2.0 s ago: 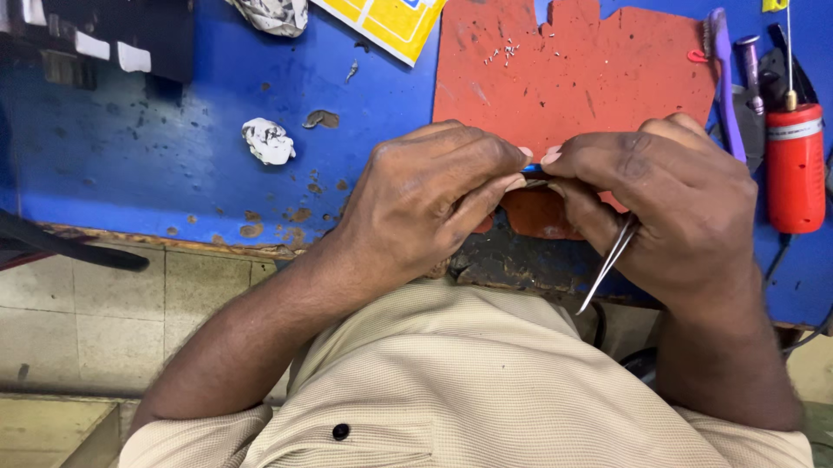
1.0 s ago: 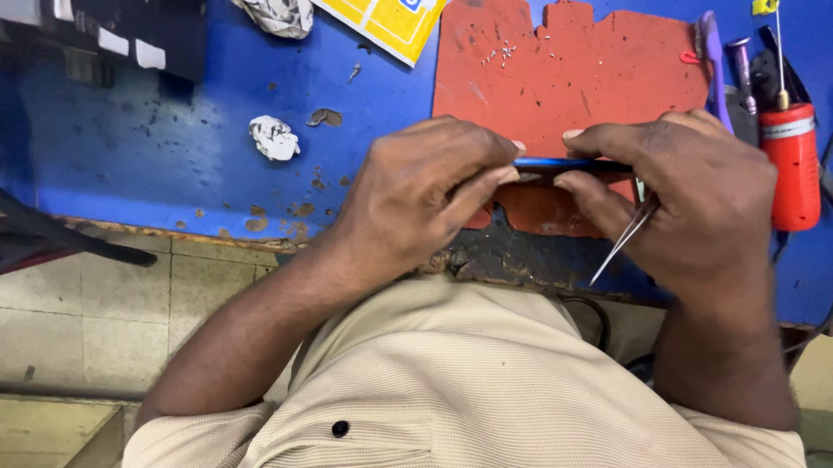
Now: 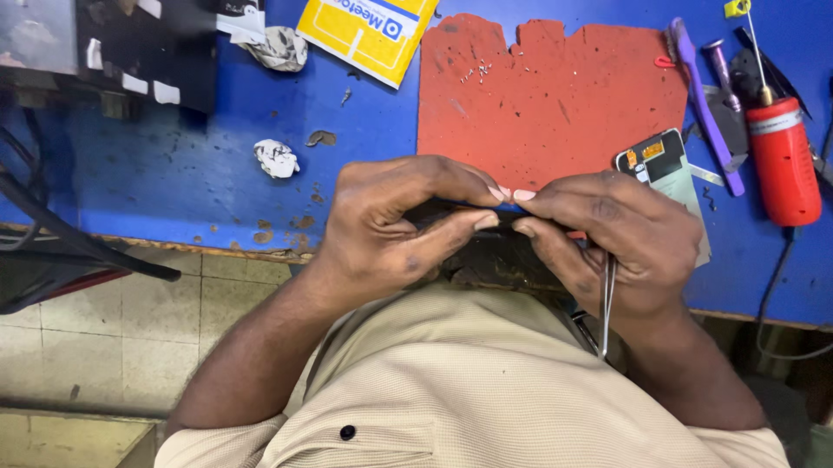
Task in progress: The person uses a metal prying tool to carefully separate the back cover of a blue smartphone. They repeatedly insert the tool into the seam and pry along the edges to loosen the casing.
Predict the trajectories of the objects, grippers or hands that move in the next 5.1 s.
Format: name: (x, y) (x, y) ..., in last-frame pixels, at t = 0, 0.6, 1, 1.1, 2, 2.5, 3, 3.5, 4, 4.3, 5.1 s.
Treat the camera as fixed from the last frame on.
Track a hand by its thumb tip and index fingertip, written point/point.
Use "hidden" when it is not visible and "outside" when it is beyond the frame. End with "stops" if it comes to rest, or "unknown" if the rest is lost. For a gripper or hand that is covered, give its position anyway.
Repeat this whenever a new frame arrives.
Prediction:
blue smartphone: (509, 212) (493, 210) (485, 202) (485, 195) (502, 177) (489, 173) (458, 168) (488, 182) (493, 185) (494, 186) (505, 186)
metal tweezers: (609, 286) (587, 284) (614, 253) (621, 248) (602, 267) (554, 267) (526, 231) (578, 268) (561, 265) (546, 273) (577, 215)
left hand: (482, 215)/(488, 194) (479, 207)/(481, 188) (470, 185)/(466, 164) (475, 178)/(470, 150) (486, 171)/(459, 140) (500, 190)/(482, 167) (505, 183)/(458, 163) (462, 169)/(453, 166) (478, 181)/(465, 172) (481, 187)/(469, 175) (473, 163)/(478, 137)
right hand: (517, 213)/(534, 191) (512, 220)/(518, 199) (522, 219)/(539, 177) (529, 212)/(547, 178) (557, 201)/(561, 155) (514, 180)/(522, 142) (481, 166)/(478, 126) (550, 189)/(544, 143) (533, 186)/(525, 141) (530, 187)/(528, 144) (540, 158)/(588, 128)

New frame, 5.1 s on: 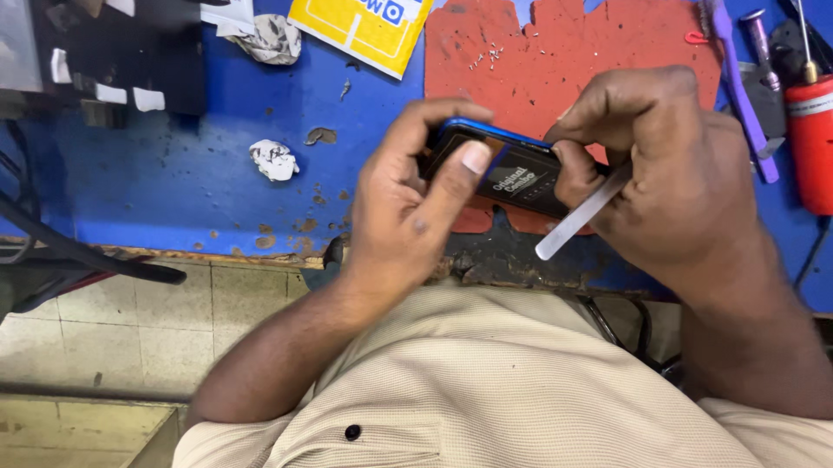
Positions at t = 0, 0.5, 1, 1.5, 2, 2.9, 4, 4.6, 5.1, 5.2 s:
blue smartphone: (515, 172) (518, 187) (518, 190) (526, 198) (542, 230) (521, 317) stops
metal tweezers: (595, 203) (567, 248) (559, 247) (563, 233) (707, 216) (619, 297) (622, 299) (622, 301) (634, 323) (643, 337)
left hand: (479, 149)/(485, 119) (485, 188)/(473, 183) (486, 191)/(473, 181) (499, 183)/(480, 179) (483, 222)/(473, 217) (470, 313)/(466, 304) (476, 296)/(476, 295) (475, 294)/(478, 295) (484, 302)/(482, 296) (484, 304)/(474, 300)
right hand: (554, 140)/(609, 105) (541, 190)/(560, 156) (521, 200)/(559, 167) (541, 172)/(555, 148) (743, 190)/(665, 189) (559, 308)/(574, 291) (564, 310)/(579, 296) (562, 306)/(579, 296) (594, 329)/(608, 319) (593, 346)/(588, 334)

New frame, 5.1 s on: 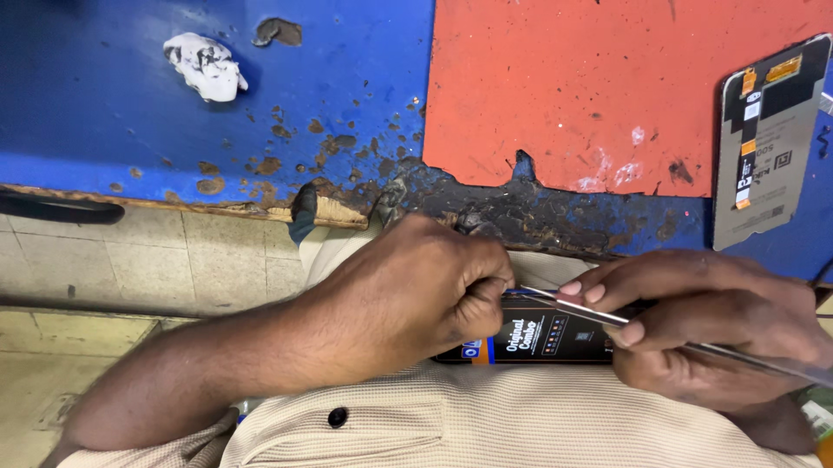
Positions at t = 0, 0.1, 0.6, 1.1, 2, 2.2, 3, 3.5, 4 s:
blue smartphone: (536, 331) (537, 331) (538, 328) (542, 330) (536, 331) (535, 331) (601, 209) (608, 182) (608, 173)
metal tweezers: (679, 342) (680, 348) (679, 345) (682, 342) (690, 338) (689, 339) (815, 237) (783, 254) (761, 244)
left hand: (496, 304)/(494, 294) (495, 305)/(484, 297) (500, 300)/(488, 289) (499, 299)/(494, 293) (496, 301)/(494, 295) (496, 302)/(494, 296) (501, 240)/(513, 197) (531, 212)/(539, 166) (530, 211)/(537, 161)
right hand: (625, 336)/(648, 333) (614, 345)/(612, 334) (604, 345)/(620, 323) (601, 349)/(604, 312) (604, 338)/(658, 326) (603, 336)/(655, 324) (812, 241)/outside (727, 236)/(784, 229) (713, 220)/(757, 221)

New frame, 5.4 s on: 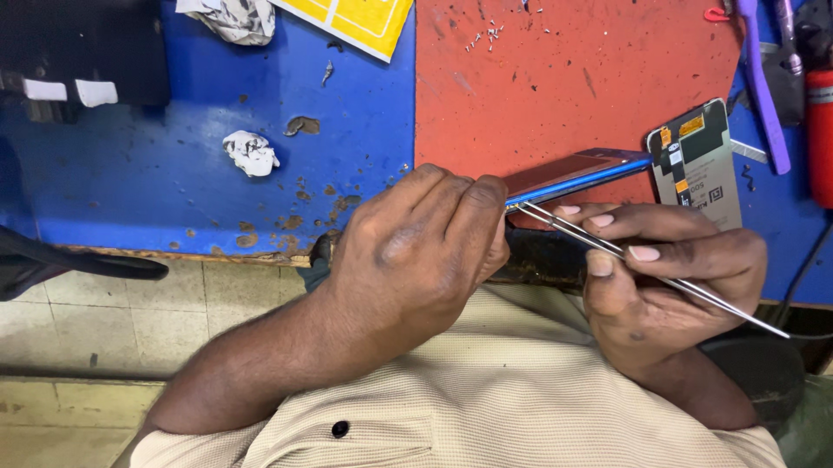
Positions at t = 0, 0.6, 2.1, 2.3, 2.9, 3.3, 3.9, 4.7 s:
metal tweezers: (653, 270) (681, 269) (677, 273) (679, 270) (677, 265) (677, 262) stops
right hand: (597, 245)/(662, 243) (613, 236)/(680, 237) (606, 245)/(683, 238) (606, 241)/(687, 239) (604, 238)/(680, 235) (607, 241)/(672, 237) (605, 240)/(659, 238) (608, 236)/(660, 234)

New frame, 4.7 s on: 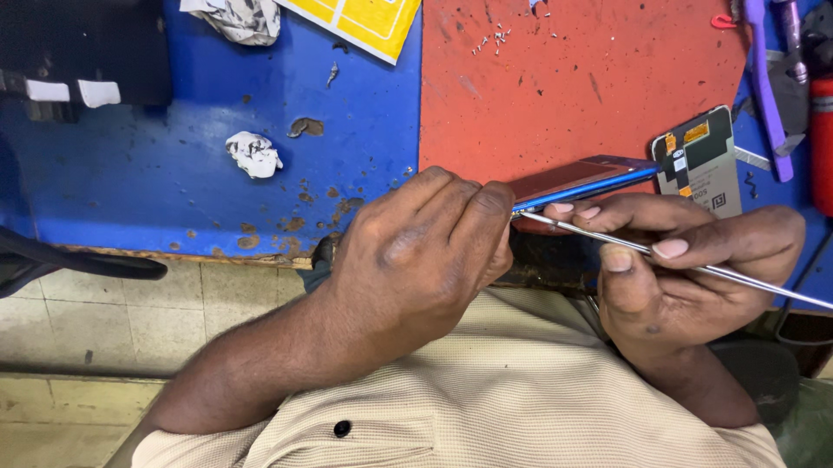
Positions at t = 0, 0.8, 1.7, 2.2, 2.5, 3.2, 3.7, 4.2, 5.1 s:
metal tweezers: (679, 261) (678, 260) (678, 259) (679, 256) (679, 257) (679, 256) (680, 255) (681, 255) (681, 240)
right hand: (613, 238)/(665, 237) (614, 242)/(663, 234) (613, 240)/(671, 234) (615, 241)/(677, 233) (616, 241)/(675, 235) (617, 242)/(677, 234) (619, 238)/(680, 235) (616, 242)/(675, 234) (636, 232)/(694, 219)

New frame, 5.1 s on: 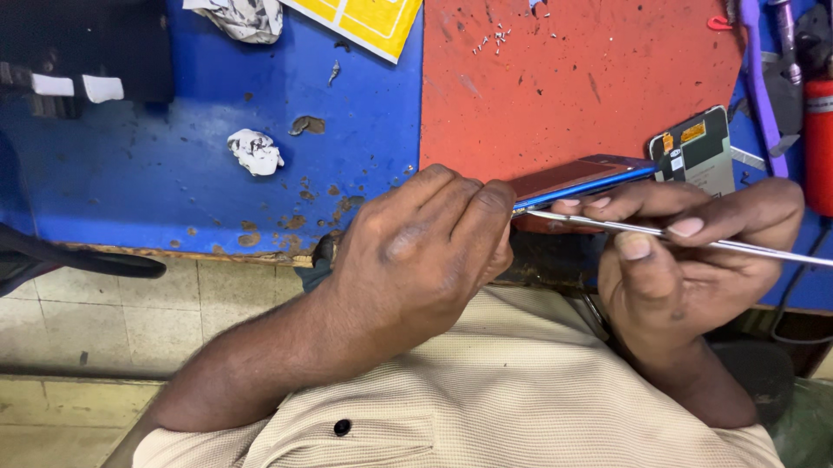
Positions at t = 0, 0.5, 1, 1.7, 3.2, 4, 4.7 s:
metal tweezers: (682, 237) (679, 283) (650, 280) (652, 252) (763, 247) (698, 263) (686, 266)
left hand: (504, 226)/(502, 196) (507, 214)/(489, 196) (511, 208)/(498, 188) (507, 208)/(499, 185) (498, 236)/(487, 223) (504, 197)/(488, 190) (511, 208)/(490, 194)
right hand: (637, 229)/(694, 216) (608, 238)/(637, 252) (574, 265)/(622, 252) (584, 229)/(607, 243) (721, 242)/(669, 198) (599, 232)/(659, 227) (570, 206)/(618, 211)

